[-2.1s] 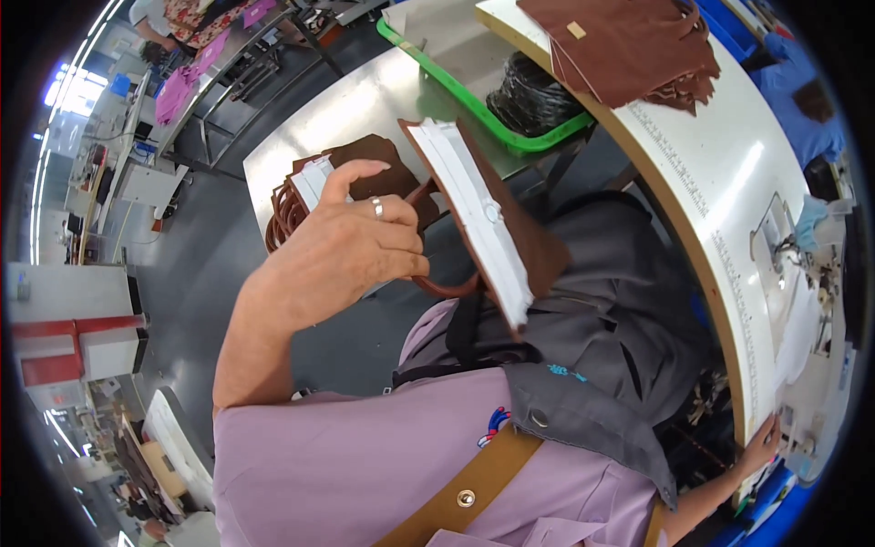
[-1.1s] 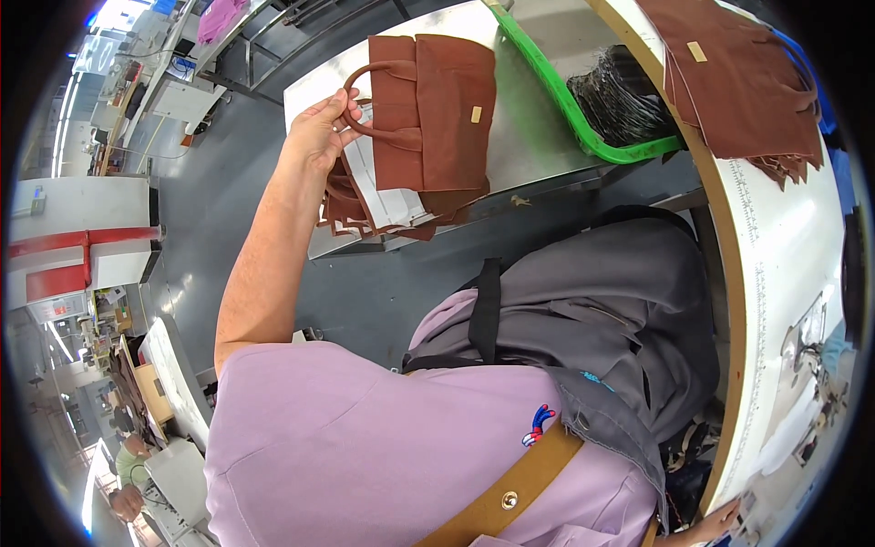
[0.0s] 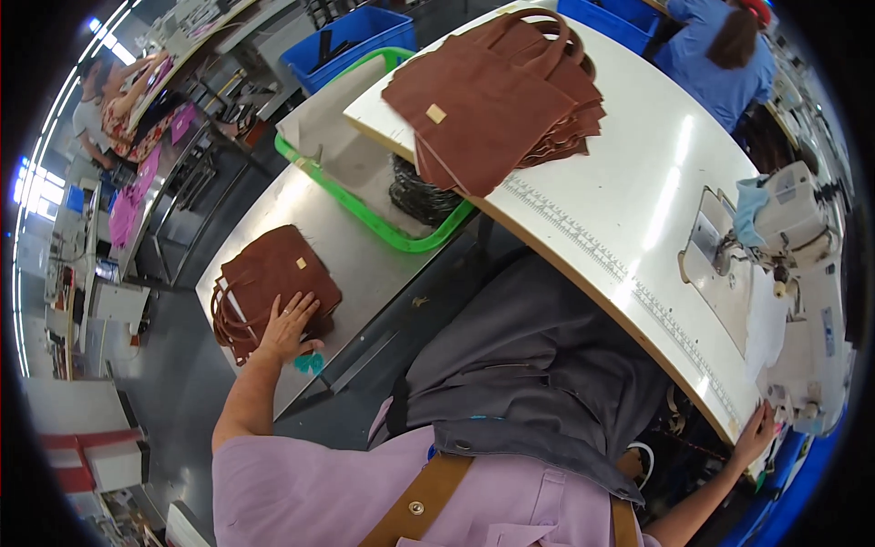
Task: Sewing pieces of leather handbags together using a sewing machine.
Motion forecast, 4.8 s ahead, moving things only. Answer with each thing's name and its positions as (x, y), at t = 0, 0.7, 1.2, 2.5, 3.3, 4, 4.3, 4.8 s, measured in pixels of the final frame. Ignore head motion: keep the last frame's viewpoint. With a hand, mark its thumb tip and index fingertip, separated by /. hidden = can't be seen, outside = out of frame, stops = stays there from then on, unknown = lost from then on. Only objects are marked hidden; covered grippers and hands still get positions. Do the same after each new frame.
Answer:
brown leather handbag panel with handle: (278, 278) (255, 267) (255, 267) (255, 267) (255, 267) (255, 267) hidden hidden
brown leather handbag panel with handle: (479, 109) (504, 106) (485, 106) (625, 298) (632, 344) (643, 343) (642, 338) (622, 340)
left hand: (321, 345)/(316, 300) (583, 63)/(549, 50) (549, 52)/(541, 57) (629, 416)/(627, 394) (664, 301)/(659, 255) (681, 322)/(699, 292) (670, 318)/(687, 289) (653, 321)/(660, 292)
right hand: (762, 409)/(766, 403) (723, 358)/(731, 340) (554, 80)/(554, 46) (687, 273)/(683, 253) (674, 305)/(679, 291) (679, 341)/(691, 335) (676, 330)/(692, 338) (669, 336)/(677, 334)

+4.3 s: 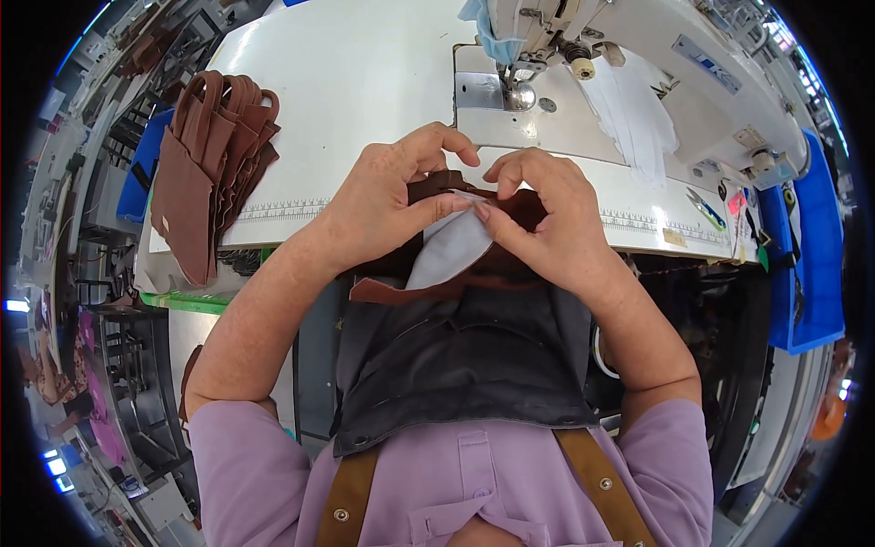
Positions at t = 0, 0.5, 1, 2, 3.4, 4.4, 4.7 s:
brown leather handbag panel with handle: (448, 249) (426, 266) (424, 263) (468, 229) (498, 205) stops
left hand: (467, 206)/(465, 164) (448, 224)/(431, 192) (427, 221)/(411, 205) (491, 135)/(492, 110) (494, 98)/(492, 91) (494, 88)/(481, 81) (492, 88)/(476, 79)
right hand: (488, 211)/(513, 203) (485, 221)/(492, 212) (482, 224)/(498, 222) (547, 156)/(529, 138) (545, 129)/(527, 113) (545, 121)/(528, 108) (546, 120)/(527, 107)

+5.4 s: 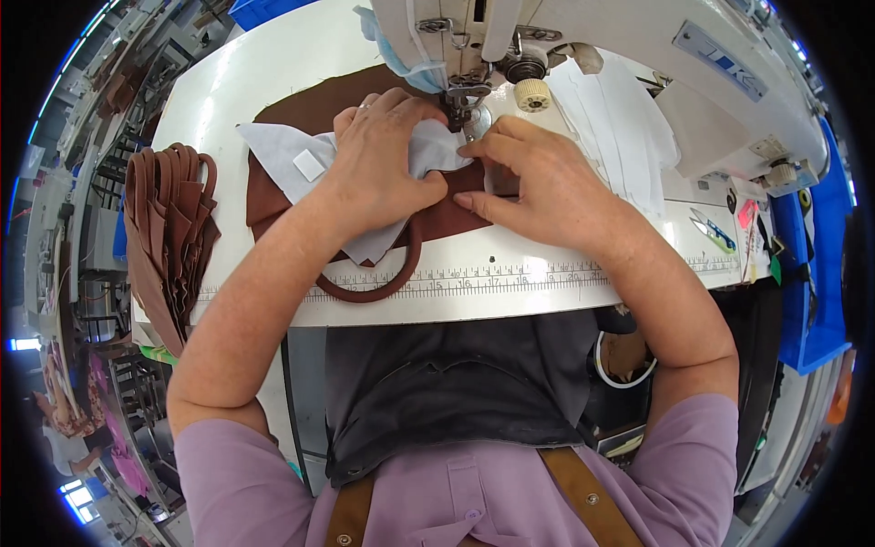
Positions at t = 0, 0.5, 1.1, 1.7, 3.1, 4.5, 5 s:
brown leather handbag panel with handle: (358, 164) (360, 166) (361, 147) (363, 149) (354, 130) (378, 298) (378, 322)
left hand: (429, 176)/(435, 120) (437, 203)/(452, 149) (424, 165)/(448, 131) (438, 136)/(442, 131) (437, 131)/(446, 124) (368, 227)/(363, 221) (347, 283)/(340, 269)
right hand: (473, 203)/(476, 156) (484, 184)/(480, 144) (478, 170)/(483, 132) (474, 156)/(473, 145) (552, 63)/(524, 98) (465, 270)/(479, 270) (444, 263)/(498, 281)

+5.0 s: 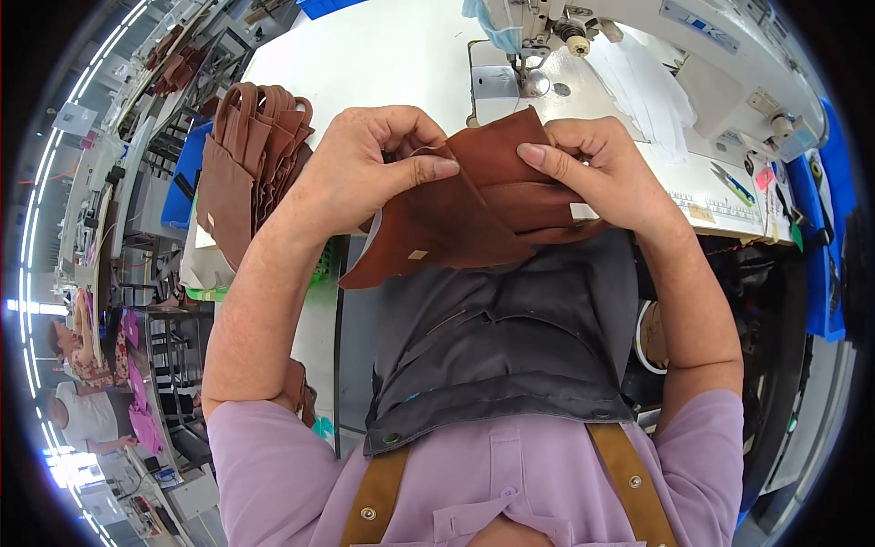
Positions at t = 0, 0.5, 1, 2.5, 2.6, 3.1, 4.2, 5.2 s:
brown leather handbag panel with handle: (465, 205) (437, 188) (504, 187) (456, 198) (421, 191) (434, 183) (450, 199) (511, 220)
left hand: (443, 170)/(437, 161) (378, 112)/(386, 116) (367, 148)/(390, 149) (522, 172)/(497, 109) (522, 224)/(512, 148) (527, 224)/(531, 206) (470, 138)/(449, 87) (522, 163)/(519, 155)
right hand: (522, 152)/(560, 179) (567, 167)/(553, 169) (568, 115)/(568, 122) (529, 153)/(522, 163) (503, 141)/(509, 166) (524, 109)/(513, 127) (541, 140)/(532, 112) (560, 150)/(555, 139)

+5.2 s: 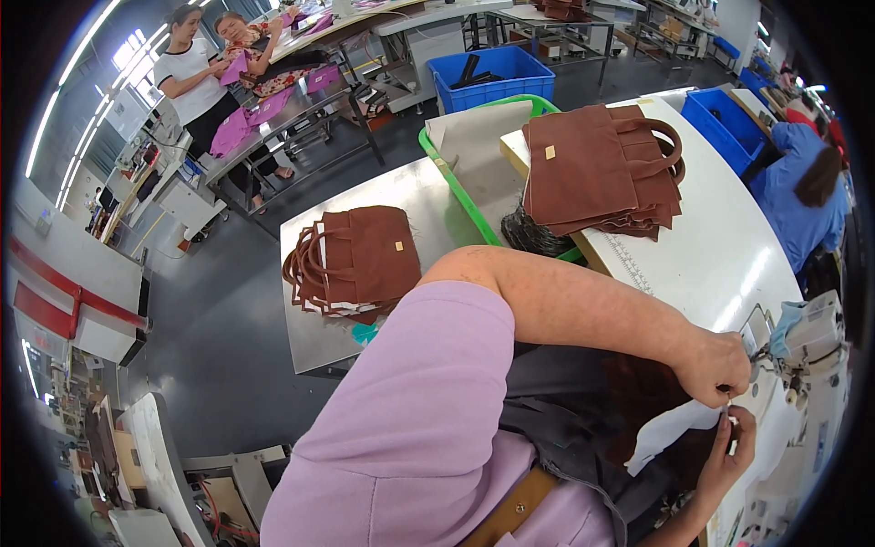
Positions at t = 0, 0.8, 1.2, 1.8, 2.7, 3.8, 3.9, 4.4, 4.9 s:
brown leather handbag panel with handle: (670, 417) (631, 415) (649, 429) (659, 432) (649, 425) (646, 426) (645, 427) (646, 430) (692, 373)
left hand: (714, 405)/(715, 398) (656, 372)/(656, 372) (665, 385)/(674, 381) (672, 383)/(682, 377) (653, 383)/(661, 384) (650, 382)/(658, 381) (650, 382)/(658, 385) (655, 385)/(662, 389) (733, 358)/(741, 361)
right hand: (727, 420)/(731, 412) (680, 405)/(688, 399) (683, 414)/(691, 410) (689, 420)/(697, 424) (677, 413)/(685, 416) (679, 425)/(686, 431) (677, 425)/(685, 431) (671, 425)/(682, 429) (709, 406)/(720, 399)

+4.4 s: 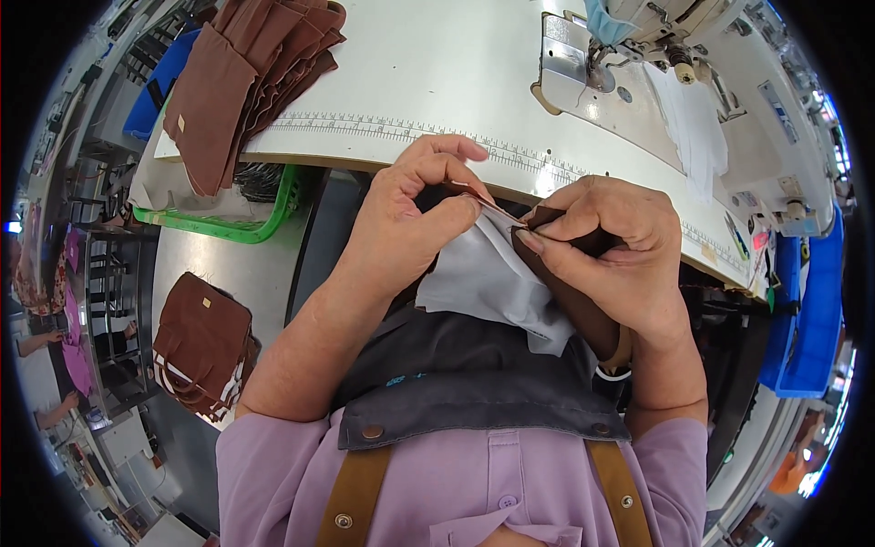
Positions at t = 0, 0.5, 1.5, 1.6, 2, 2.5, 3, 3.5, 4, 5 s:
brown leather handbag panel with handle: (503, 273) (486, 166) (501, 158) (501, 145) (498, 139) (506, 110) (512, 94) (508, 101) (509, 93) (508, 91)
left hand: (467, 210)/(483, 205) (537, 91)/(554, 87) (582, 141)/(586, 112) (576, 209)/(587, 151) (540, 150)/(563, 124) (561, 94)/(577, 78) (558, 84)/(580, 71) (558, 101)/(580, 87) (557, 87)/(581, 75) (558, 82)/(575, 73)
right hand: (532, 241)/(550, 236) (568, 174)/(573, 156) (581, 183)/(575, 155) (581, 183)/(576, 155) (578, 176)/(570, 154) (588, 129)/(581, 106) (588, 124)/(583, 97) (591, 135)/(584, 110) (592, 123)/(583, 97) (592, 119)/(587, 94)

